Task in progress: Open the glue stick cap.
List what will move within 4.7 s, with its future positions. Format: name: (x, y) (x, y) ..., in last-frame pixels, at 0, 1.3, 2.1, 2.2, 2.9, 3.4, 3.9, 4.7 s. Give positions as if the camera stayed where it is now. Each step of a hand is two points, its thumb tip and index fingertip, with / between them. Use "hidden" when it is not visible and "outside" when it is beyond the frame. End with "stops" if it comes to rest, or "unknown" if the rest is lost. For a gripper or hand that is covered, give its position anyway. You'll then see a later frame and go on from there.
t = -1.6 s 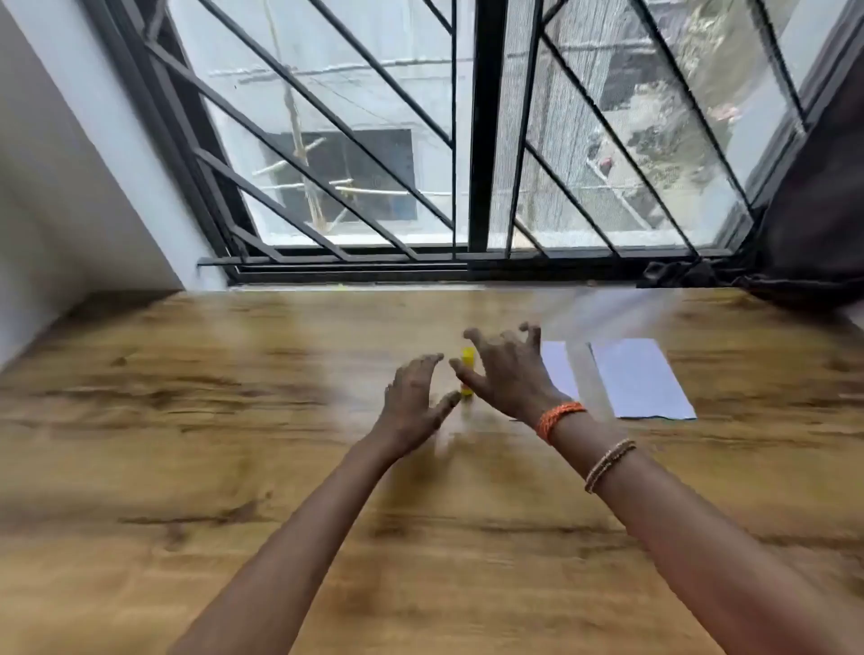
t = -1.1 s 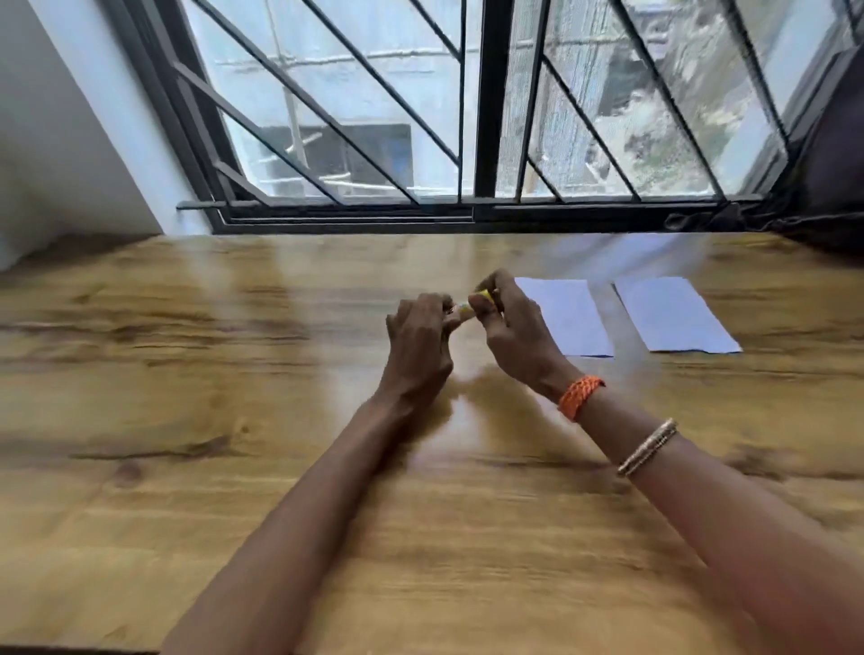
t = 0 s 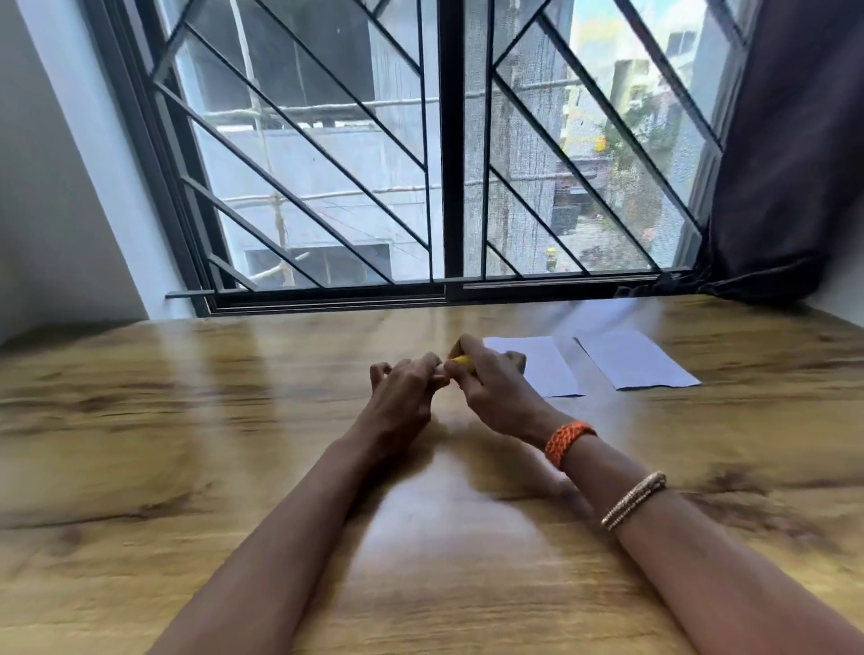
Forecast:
white glue stick with yellow base: (440, 369) (333, 338) (346, 335) (354, 332) (425, 350) (421, 335) (417, 334) (422, 343)
yellow glue stick cap: (460, 362) (364, 372) (360, 389) (360, 389) hidden hidden hidden hidden
left hand: (438, 369)/(440, 376) (338, 329)/(339, 332) (349, 318)/(358, 340) (355, 313)/(368, 338) (426, 337)/(439, 354) (416, 316)/(433, 341) (419, 328)/(432, 339) (422, 338)/(430, 345)
right hand: (450, 360)/(452, 365) (357, 369)/(356, 358) (354, 381)/(370, 346) (362, 370)/(369, 343) (430, 370)/(443, 361) (436, 354)/(445, 339) (420, 351)/(450, 348) (445, 357)/(449, 355)

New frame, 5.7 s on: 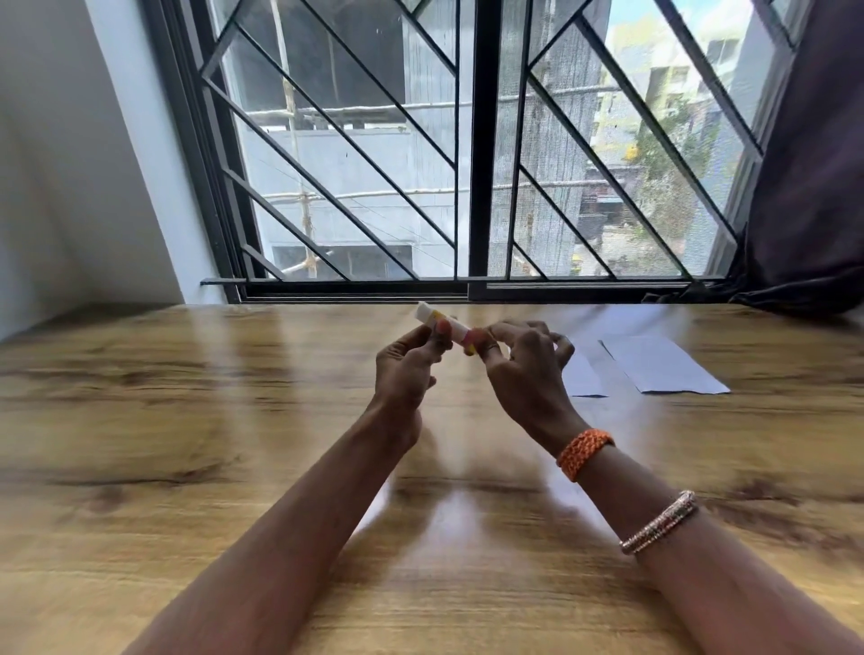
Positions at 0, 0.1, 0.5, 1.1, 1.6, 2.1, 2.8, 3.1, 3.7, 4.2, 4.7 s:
white glue stick with yellow base: (448, 325) (455, 323) (447, 324) (441, 317) (442, 318) (440, 314) (441, 313) (440, 317) (432, 312) (434, 319) (441, 320)
left hand: (450, 319)/(463, 323) (454, 321)/(467, 320) (446, 321)/(456, 325) (444, 319)/(454, 318) (446, 320)/(457, 316) (441, 319)/(454, 312) (442, 316)/(457, 311) (437, 314)/(453, 310) (430, 309)/(445, 308) (434, 302)/(445, 301) (435, 310)/(452, 315)
right hand: (476, 327)/(467, 347) (490, 308)/(471, 356) (447, 350)/(469, 328) (459, 317)/(453, 342) (473, 314)/(460, 348) (468, 329)/(466, 345) (468, 326)/(473, 342) (455, 346)/(469, 317) (439, 334)/(461, 327) (454, 337)/(451, 327) (448, 344)/(470, 333)

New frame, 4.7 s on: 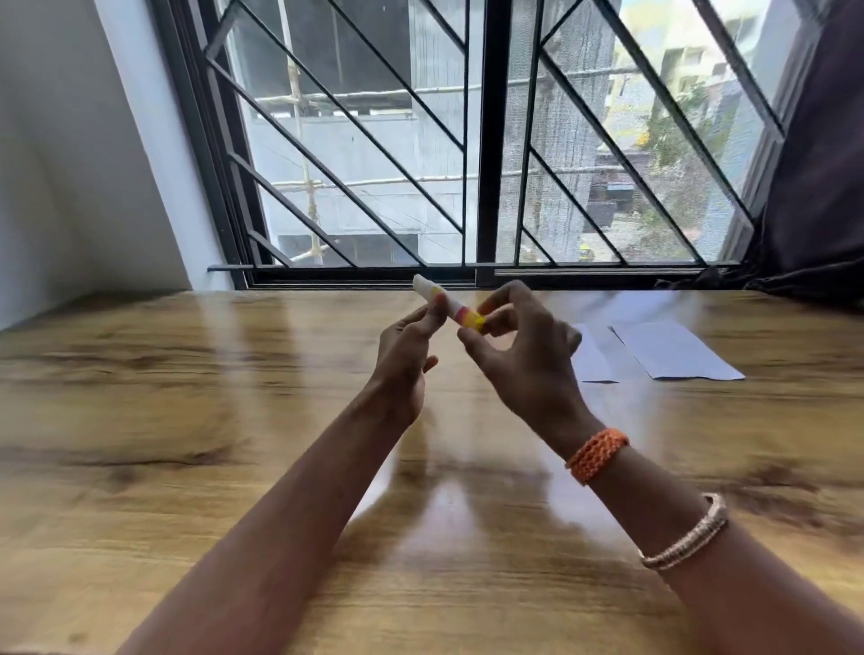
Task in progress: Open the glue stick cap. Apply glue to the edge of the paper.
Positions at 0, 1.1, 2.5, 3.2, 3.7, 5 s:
white glue stick with yellow base: (450, 303) (447, 300) (615, 258) (663, 311) (571, 318) (490, 352)
white sheet of paper: (589, 355) (589, 355) (589, 355) (559, 356) (553, 411) (532, 423)
left hand: (444, 293)/(461, 298) (447, 298)/(466, 295) (564, 367)/(581, 340) (546, 362)/(542, 353) (482, 414)/(527, 403) (469, 436)/(492, 407)
right hand: (457, 327)/(480, 316) (473, 310)/(478, 319) (611, 257)/(588, 248) (641, 303)/(644, 311) (542, 320)/(552, 315) (479, 370)/(481, 365)

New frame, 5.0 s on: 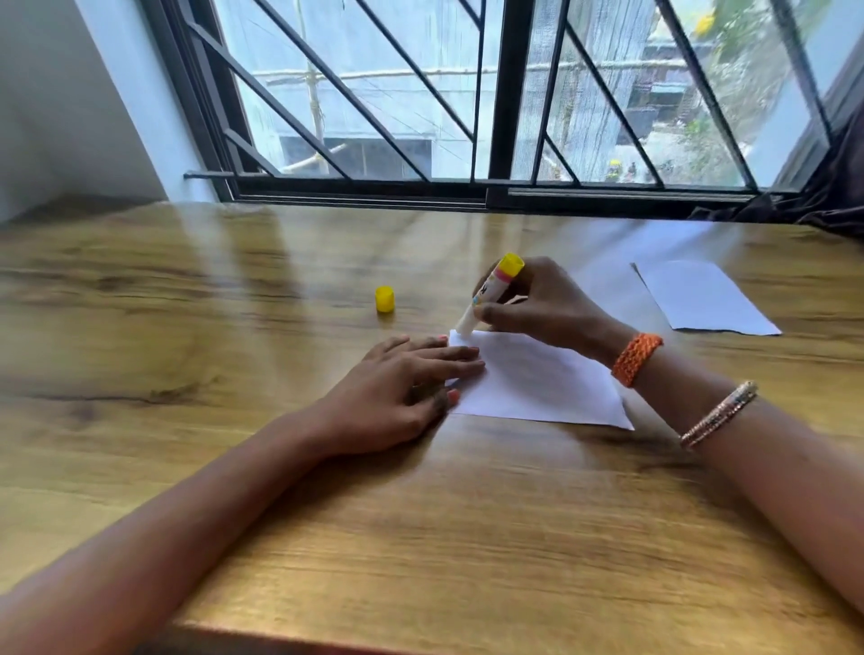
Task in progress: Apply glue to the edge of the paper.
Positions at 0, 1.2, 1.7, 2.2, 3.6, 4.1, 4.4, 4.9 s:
white glue stick with yellow base: (490, 293) (482, 290) (528, 294) (586, 301) (629, 304) (626, 306) (622, 311) (632, 328)
left hand: (456, 390)/(486, 356) (459, 393)/(486, 358) (461, 393)/(484, 357) (460, 392)/(485, 359) (559, 371)/(573, 347) (565, 368)/(578, 337) stops
right hand: (476, 312)/(479, 307) (469, 308)/(471, 300) (518, 314)/(517, 307) (573, 318)/(574, 309) (611, 324)/(615, 322) (613, 321)/(610, 317) (601, 326)/(608, 322) (620, 348)/(618, 338)

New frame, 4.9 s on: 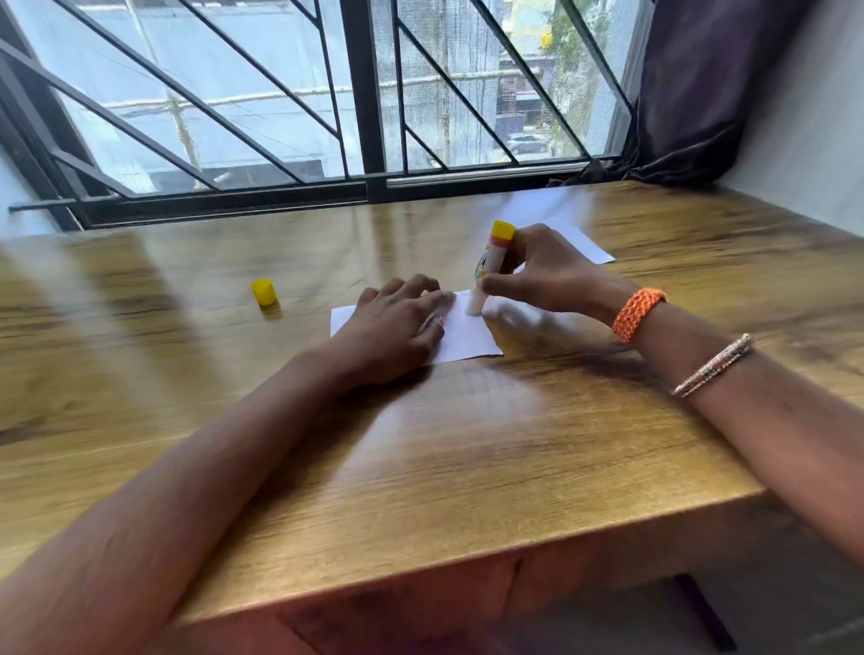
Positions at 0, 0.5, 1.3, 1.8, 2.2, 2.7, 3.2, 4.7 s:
white glue stick with yellow base: (490, 267) (502, 283) (517, 306) (497, 262) (481, 259) (477, 262) (484, 277) (508, 297)
white sheet of paper: (419, 330) (419, 330) (419, 330) (415, 353) (415, 356) (416, 356) (416, 356) (421, 351)
left hand: (441, 319)/(454, 293) (440, 320)/(466, 285) (441, 320)/(457, 303) (409, 310)/(386, 264) (424, 313)/(440, 289) (432, 307)/(449, 278) (431, 308)/(450, 281) (410, 315)/(410, 307)
right hand: (481, 284)/(484, 282) (486, 298)/(491, 294) (502, 320)/(504, 317) (488, 272)/(489, 275) (466, 268)/(474, 268) (460, 273)/(466, 270) (466, 291)/(474, 291) (484, 306)/(488, 313)

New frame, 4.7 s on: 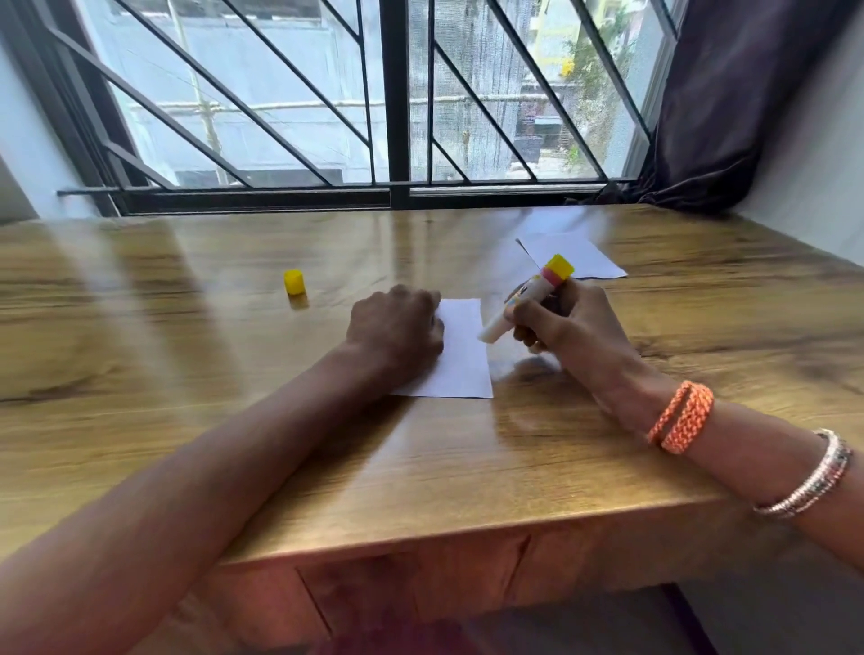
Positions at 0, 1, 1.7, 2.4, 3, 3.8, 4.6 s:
white glue stick with yellow base: (527, 298) (487, 248) (471, 259) (460, 264) (463, 267) (466, 290) (482, 249)
white sheet of paper: (439, 347) (430, 322) (388, 336) stops
left hand: (431, 312)/(430, 306) (417, 320)/(386, 299) (397, 333)/(421, 312) (411, 327)/(422, 296) (409, 329)/(423, 301) (409, 329)/(425, 296) (404, 329)/(422, 278)
right hand: (504, 306)/(507, 312) (471, 252)/(477, 263) (462, 270)/(462, 267) (451, 272)/(452, 262) (450, 274)/(454, 268) (452, 293)/(458, 295) (468, 239)/(482, 225)

